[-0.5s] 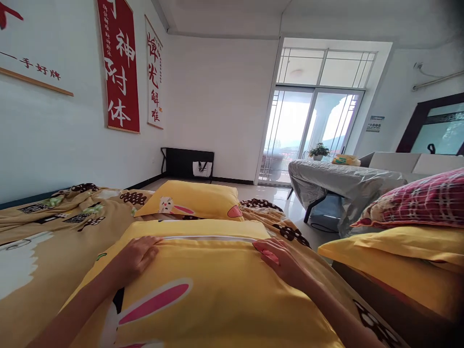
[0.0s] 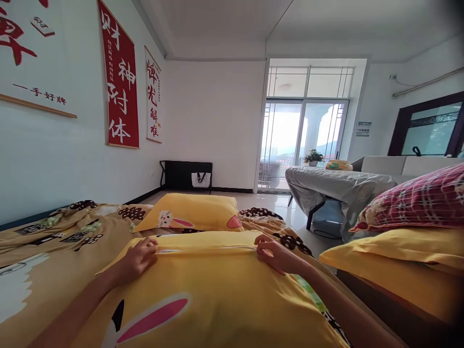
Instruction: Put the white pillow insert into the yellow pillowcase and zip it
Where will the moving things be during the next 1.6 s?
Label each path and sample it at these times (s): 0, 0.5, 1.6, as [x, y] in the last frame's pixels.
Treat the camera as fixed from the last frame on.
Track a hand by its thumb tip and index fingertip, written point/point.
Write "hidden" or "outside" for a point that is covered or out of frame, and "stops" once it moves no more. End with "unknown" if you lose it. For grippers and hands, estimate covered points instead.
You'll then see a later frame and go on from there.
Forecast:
left hand: [158, 255]/[154, 259] [162, 243]/[155, 251] [112, 213]/[95, 240]
right hand: [255, 255]/[262, 260] [250, 245]/[255, 251] [267, 226]/[284, 239]

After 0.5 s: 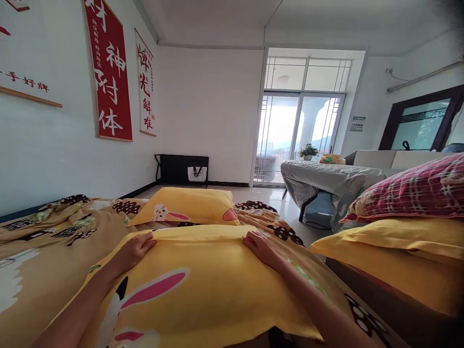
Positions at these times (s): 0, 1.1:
left hand: [157, 239]/[151, 246] [102, 209]/[86, 237]
right hand: [245, 238]/[251, 244] [262, 219]/[279, 232]

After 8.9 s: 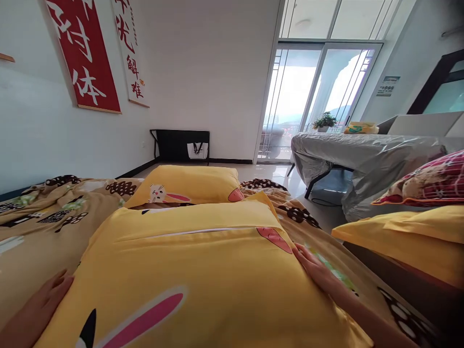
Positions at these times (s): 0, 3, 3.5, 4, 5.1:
yellow rabbit-print pillowcase: [188, 276] [195, 282] [195, 280] [188, 298] [191, 270]
right hand: [294, 249]/[290, 246] [290, 310]/[260, 290] [359, 312]/[326, 293] [262, 253]/[247, 233] [244, 235]/[235, 228]

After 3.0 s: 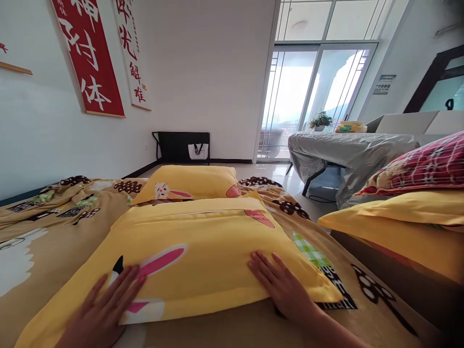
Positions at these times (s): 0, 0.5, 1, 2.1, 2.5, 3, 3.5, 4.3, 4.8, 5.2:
yellow rabbit-print pillowcase: [196, 256] [196, 262] [190, 264] [193, 249] [198, 251] [204, 250] stops
right hand: [273, 278]/[249, 262] [332, 281]/[307, 269] [249, 231]/[238, 217] [237, 221]/[230, 216] [233, 220]/[228, 216] [232, 222]/[228, 226] [240, 219]/[234, 220] [250, 211]/[253, 222] [255, 220]/[252, 223] [255, 215]/[254, 220]

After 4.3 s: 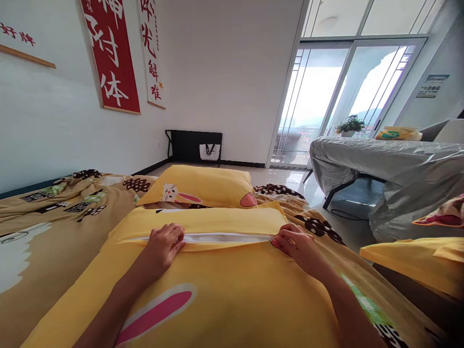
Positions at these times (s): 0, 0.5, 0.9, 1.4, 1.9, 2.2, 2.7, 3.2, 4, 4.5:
yellow rabbit-print pillowcase: [214, 280] [215, 281] [215, 280] [214, 278] [203, 280] [197, 281] [197, 273] [201, 272] [206, 266] [204, 272]
white pillow insert: [221, 238] [222, 238] [223, 237] [225, 234] [204, 236] hidden hidden hidden hidden hidden
left hand: [182, 240]/[181, 245] [182, 241]/[181, 245] [183, 236]/[182, 242] [184, 233]/[180, 239] [144, 240]/[142, 242] [139, 243]/[136, 245] [121, 251]/[126, 253] [117, 254]/[122, 251] [111, 254]/[116, 255] [115, 245]/[115, 248]
right hand: [276, 233]/[277, 247] [281, 245]/[276, 248] [282, 239]/[281, 244] [276, 236]/[274, 241] [267, 245]/[264, 250] [223, 246]/[224, 253] [146, 243]/[142, 244] [135, 256]/[130, 261] [129, 241]/[131, 239] [121, 250]/[122, 247]

